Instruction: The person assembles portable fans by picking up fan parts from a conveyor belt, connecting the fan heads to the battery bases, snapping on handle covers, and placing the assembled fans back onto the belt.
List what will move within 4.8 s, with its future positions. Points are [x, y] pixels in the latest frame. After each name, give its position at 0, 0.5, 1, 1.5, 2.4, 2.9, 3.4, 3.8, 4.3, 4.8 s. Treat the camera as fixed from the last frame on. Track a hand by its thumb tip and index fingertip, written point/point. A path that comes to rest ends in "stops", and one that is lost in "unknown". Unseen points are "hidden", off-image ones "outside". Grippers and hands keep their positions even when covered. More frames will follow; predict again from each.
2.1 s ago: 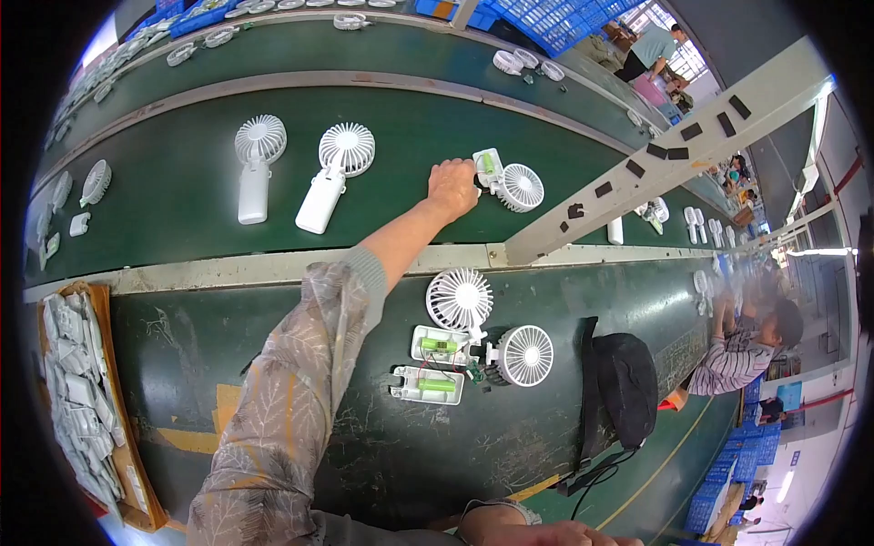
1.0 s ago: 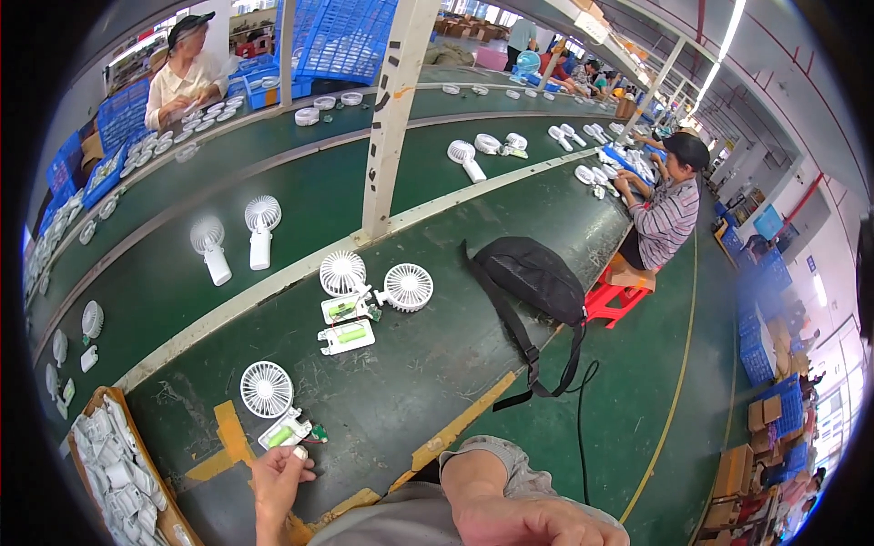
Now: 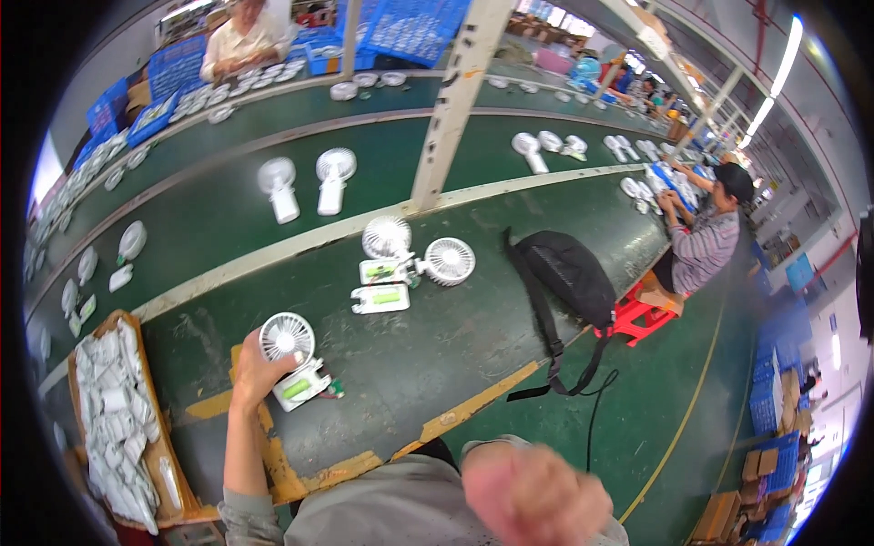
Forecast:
white fan head: [287, 339] [282, 349] [289, 349] [297, 349] [298, 355] [266, 330] [259, 339] [233, 342] [240, 353] [279, 351]
white fan base with green battery: [300, 386] [300, 386] [300, 386] [300, 386] [300, 386] [297, 360] [296, 396] [327, 400] [340, 376] [350, 395]
pair of unassembled white fans: [404, 266] [413, 266] [370, 272] [300, 262] [271, 195] [247, 204] stops
left hand: [296, 363]/[278, 333] [285, 359]/[267, 340] [292, 359]/[271, 341] [299, 362]/[278, 344] [303, 368]/[277, 348] [259, 338]/[254, 331] [246, 345]/[254, 331] [219, 349]/[227, 331] [226, 356]/[227, 338] [266, 346]/[269, 325]
right hand: outside/[573, 539] [382, 297]/[405, 260] [369, 301]/[373, 284] [301, 284]/[296, 258] [288, 226]/[288, 207] [317, 310]/[321, 290] [308, 382]/[304, 372] [310, 394]/[307, 391] [329, 348]/[328, 366] [327, 381]/[332, 391]

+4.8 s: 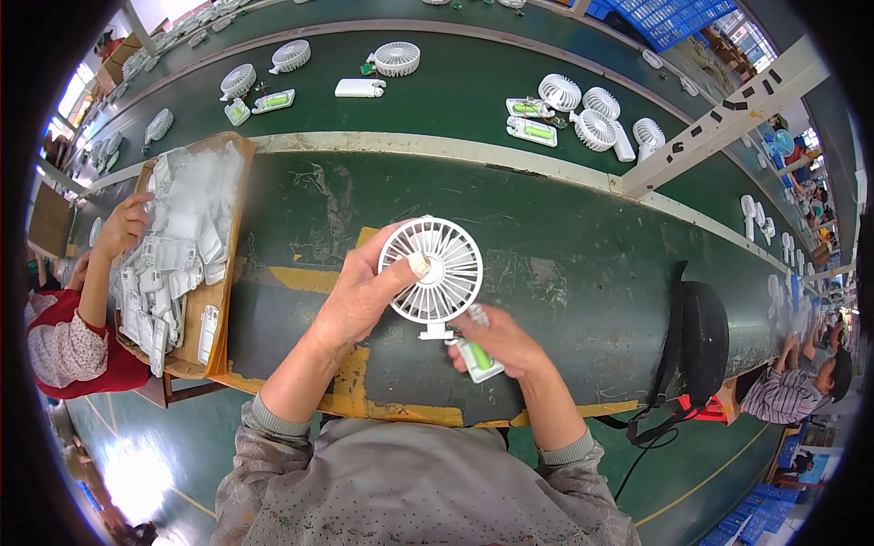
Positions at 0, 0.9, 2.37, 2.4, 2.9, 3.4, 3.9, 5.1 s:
white fan base with green battery: [477, 348] [453, 366] [449, 340] stops
left hand: [421, 259]/[429, 231] [426, 281]/[419, 241] [428, 285]/[431, 288] [428, 284]/[432, 287] [436, 281]/[430, 275] [443, 303]/[441, 272] [429, 315]/[432, 305] [419, 314]/[420, 308]
right hand: [454, 316]/[449, 325] [433, 342]/[426, 340] [463, 312]/[459, 313] [463, 310]/[457, 311] [451, 312]/[447, 309] [451, 304]/[445, 305] [452, 303]/[444, 306] [456, 300]/[436, 303]

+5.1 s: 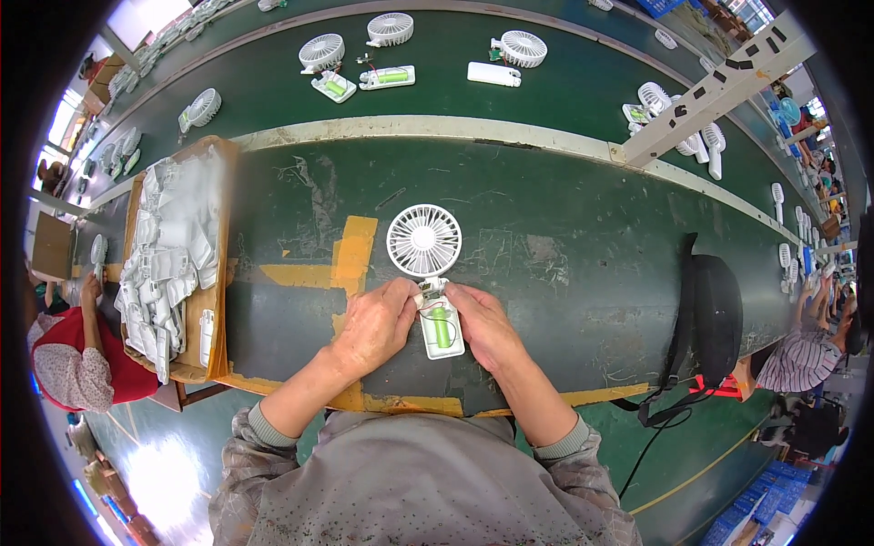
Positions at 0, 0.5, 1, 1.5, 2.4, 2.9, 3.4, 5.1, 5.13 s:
white fan head: [423, 240] [421, 241] [420, 242] [419, 241] [447, 239] [443, 240] [428, 238] [446, 234] [444, 234]
left hand: [412, 302]/[412, 295] [414, 312]/[429, 288] [418, 321]/[435, 296] [425, 308]/[437, 288] [271, 255]/[265, 230] [236, 201]/[196, 165] [195, 200]/[181, 161] [385, 335]/[394, 309] [397, 340]/[404, 314]
right hand: [450, 285]/[431, 289] [448, 288]/[430, 291] [436, 313]/[425, 290] [442, 292]/[427, 294] [454, 287]/[439, 289] [451, 287]/[436, 289] [433, 288]/[417, 292] [451, 286]/[434, 289] [450, 286]/[433, 289]

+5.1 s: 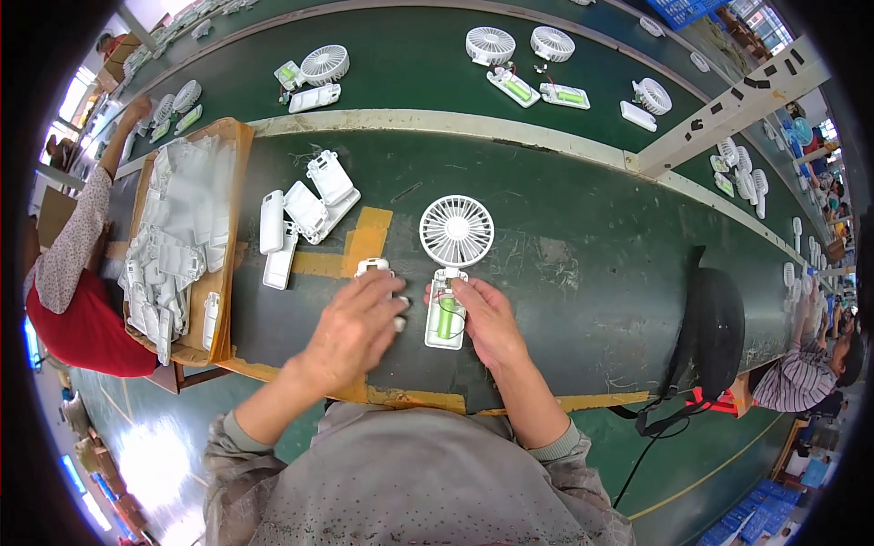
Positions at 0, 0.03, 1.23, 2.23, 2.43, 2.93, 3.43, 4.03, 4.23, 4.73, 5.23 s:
white fan head: [456, 231] [454, 231] [456, 232] [454, 230] [453, 231] [446, 231] [446, 233] [462, 236] [473, 234] [495, 252] [491, 243]
white fan base with green battery: [447, 313] [445, 313] [442, 314] [441, 313] [441, 315] [435, 312] [434, 313] [439, 315] [442, 315] [452, 332] [448, 316]
white handle cover: [371, 283] [371, 283] [371, 283] [399, 304] [432, 311] [441, 307] [440, 307] [441, 311] [442, 312] [446, 332] [443, 314]
left hand: [390, 328]/[401, 303] [402, 334]/[411, 309] [423, 330]/[429, 311] [400, 334]/[374, 300] [428, 342]/[404, 289] [436, 337]/[414, 291] [436, 341]/[414, 294] [439, 336]/[418, 303] [442, 334]/[429, 329] [452, 359]/[434, 335] [447, 342]/[427, 319]
right hand: [458, 283]/[441, 285] [457, 283]/[440, 285] [453, 284]/[438, 285] [452, 281]/[436, 285] [454, 283]/[437, 282] [449, 310]/[431, 276] [445, 319]/[432, 276] [447, 299]/[436, 281] [454, 302]/[441, 276] [466, 324]/[454, 288] [456, 301]/[449, 281]

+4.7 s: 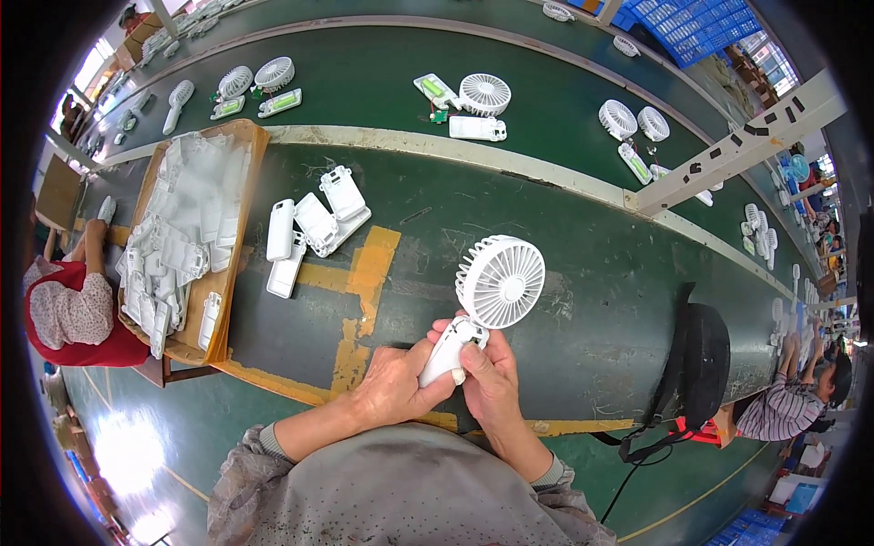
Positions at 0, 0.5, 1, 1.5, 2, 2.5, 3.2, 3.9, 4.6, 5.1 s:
white fan head: [500, 281] [498, 272] [473, 263] [475, 267] [477, 266] [475, 266] [493, 278] [494, 284] [529, 133] [541, 93]
white fan base with green battery: [453, 354] [451, 337] [442, 332] [443, 341] [443, 343] [444, 341] [447, 345] [448, 349] [486, 169] [505, 112]
white handle cover: [452, 352] [448, 336] [438, 331] [440, 339] [439, 341] [442, 340] [446, 344] [447, 347] [485, 169] [505, 112]
white fan base with green battery: [280, 102] [280, 102] [280, 102] [280, 102] [280, 102] [280, 102] [280, 102] [280, 102] [280, 102] [418, 96]
left hand: [451, 378]/[435, 355] [447, 363]/[429, 340] [441, 357]/[430, 310] [435, 364]/[427, 319] [433, 372]/[426, 322] [439, 370]/[429, 323] [450, 359]/[428, 346] [451, 362]/[434, 348] [476, 189]/[475, 154] [416, 125]/[426, 100]
right hand: [469, 347]/[458, 312] [459, 324]/[454, 305] [458, 326]/[448, 301] [449, 342]/[450, 308] [448, 352]/[449, 313] [447, 348]/[457, 311] [465, 341]/[454, 311] [462, 335]/[453, 313] [462, 306]/[451, 288] [456, 312]/[442, 298]

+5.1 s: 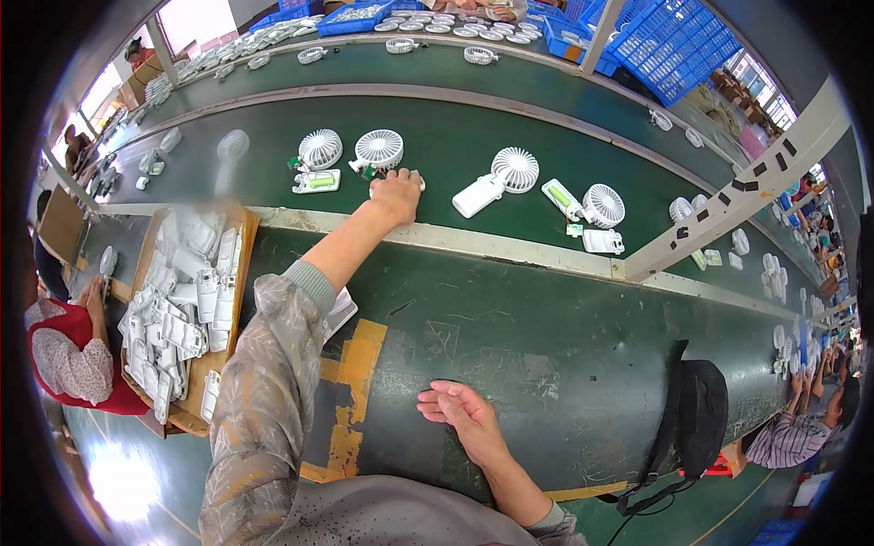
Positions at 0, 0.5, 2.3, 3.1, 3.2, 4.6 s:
white fan head: [378, 149] [417, 207] [407, 356] [449, 392] [452, 392] [454, 368]
white fan base with green battery: [399, 184] [449, 296] [487, 444] [459, 457] [460, 457] [457, 442]
left hand: [401, 206]/[410, 178] [421, 301]/[450, 278] [401, 364]/[408, 334] [448, 397]/[447, 371] [449, 396]/[448, 372] [424, 413]/[427, 411]
right hand: [445, 398]/[431, 385] [485, 388]/[477, 373] [477, 416]/[471, 406] [443, 437]/[439, 424] [442, 436]/[438, 423] [468, 397]/[442, 400]

